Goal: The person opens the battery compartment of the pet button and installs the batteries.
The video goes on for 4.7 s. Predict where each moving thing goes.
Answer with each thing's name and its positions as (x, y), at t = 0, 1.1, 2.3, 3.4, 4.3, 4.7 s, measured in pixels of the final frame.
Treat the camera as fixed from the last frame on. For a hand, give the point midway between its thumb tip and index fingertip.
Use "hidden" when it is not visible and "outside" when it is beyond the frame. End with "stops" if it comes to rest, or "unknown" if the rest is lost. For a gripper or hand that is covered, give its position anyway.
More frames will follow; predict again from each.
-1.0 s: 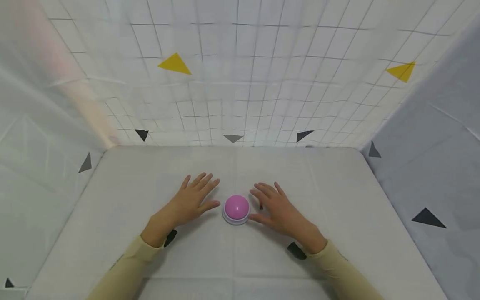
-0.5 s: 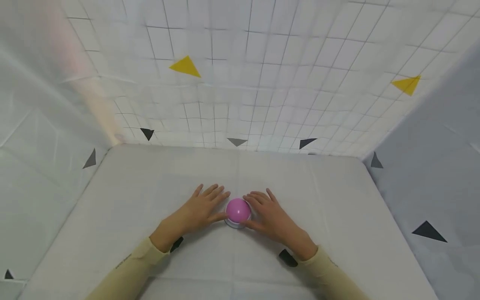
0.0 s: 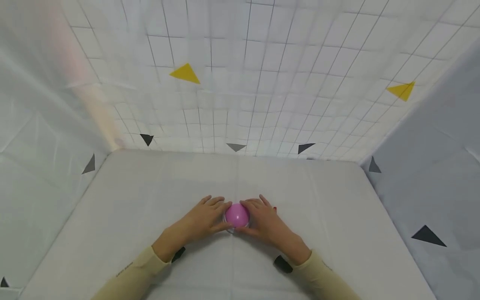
left hand: (237, 215) (238, 225) (240, 219) (241, 217) (239, 213) (237, 210)

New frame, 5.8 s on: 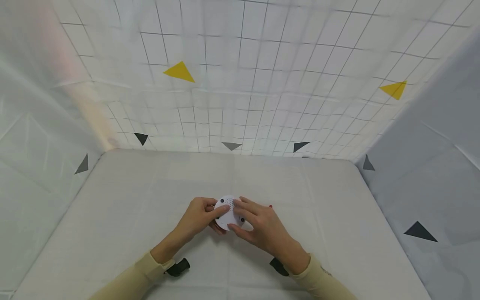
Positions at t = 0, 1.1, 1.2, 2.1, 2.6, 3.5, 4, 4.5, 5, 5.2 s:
white battery cover: (229, 218) (228, 219) (227, 219) (228, 219) (227, 218) (226, 218) (226, 219) (230, 221) (239, 216) (244, 215)
right hand: (236, 220) (235, 223) (235, 223) (235, 224) (234, 223) (234, 223) (234, 225) (236, 225) (244, 219) (250, 219)

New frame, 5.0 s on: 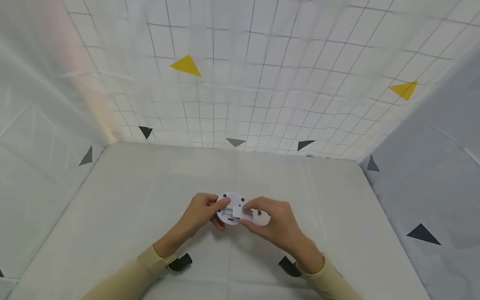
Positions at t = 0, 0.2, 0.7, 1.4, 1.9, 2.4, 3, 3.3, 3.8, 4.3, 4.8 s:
white battery cover: (242, 213) (248, 213) (264, 206) (286, 195) (291, 196) (288, 199) stops
right hand: (247, 217) (253, 216) (270, 209) (291, 196) (295, 198) (294, 202) (286, 202) (281, 203) (273, 208) stops

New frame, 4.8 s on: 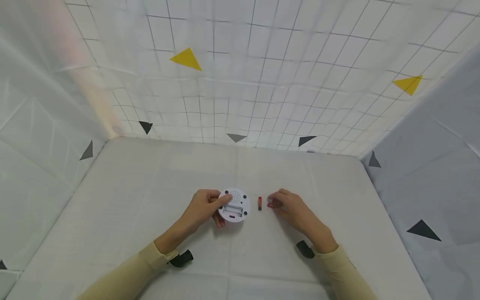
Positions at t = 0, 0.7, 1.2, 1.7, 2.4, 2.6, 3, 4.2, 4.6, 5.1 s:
red and black battery: (273, 204) (273, 205) (268, 205) (262, 207) (252, 211) (251, 212) (248, 213) (244, 213) (243, 211) (239, 211)
right hand: (276, 207) (277, 208) (272, 207) (266, 209) (254, 214) (253, 214) (251, 215) (248, 215) (257, 213) (253, 215)

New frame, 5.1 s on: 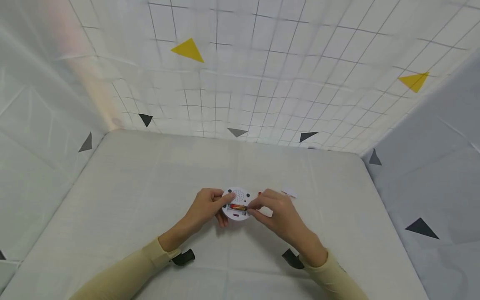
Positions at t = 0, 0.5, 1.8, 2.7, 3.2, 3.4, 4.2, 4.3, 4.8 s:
right hand: (254, 212) (253, 212) (252, 215) (257, 208) (264, 197) stops

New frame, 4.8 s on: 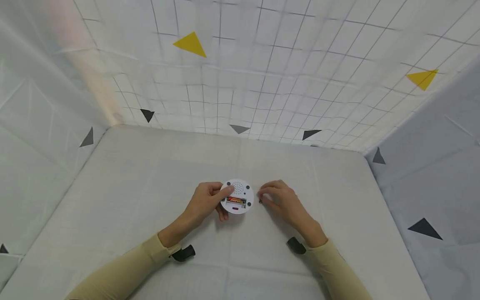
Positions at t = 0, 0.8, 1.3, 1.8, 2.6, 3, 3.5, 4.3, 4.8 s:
red and black battery: (261, 197) (263, 200) (264, 199) (265, 198) (268, 195) (266, 197) (264, 200) (254, 208) (250, 210)
right hand: (265, 198) (266, 202) (267, 202) (268, 200) (270, 197) (268, 199) (265, 201) (254, 209) (251, 211)

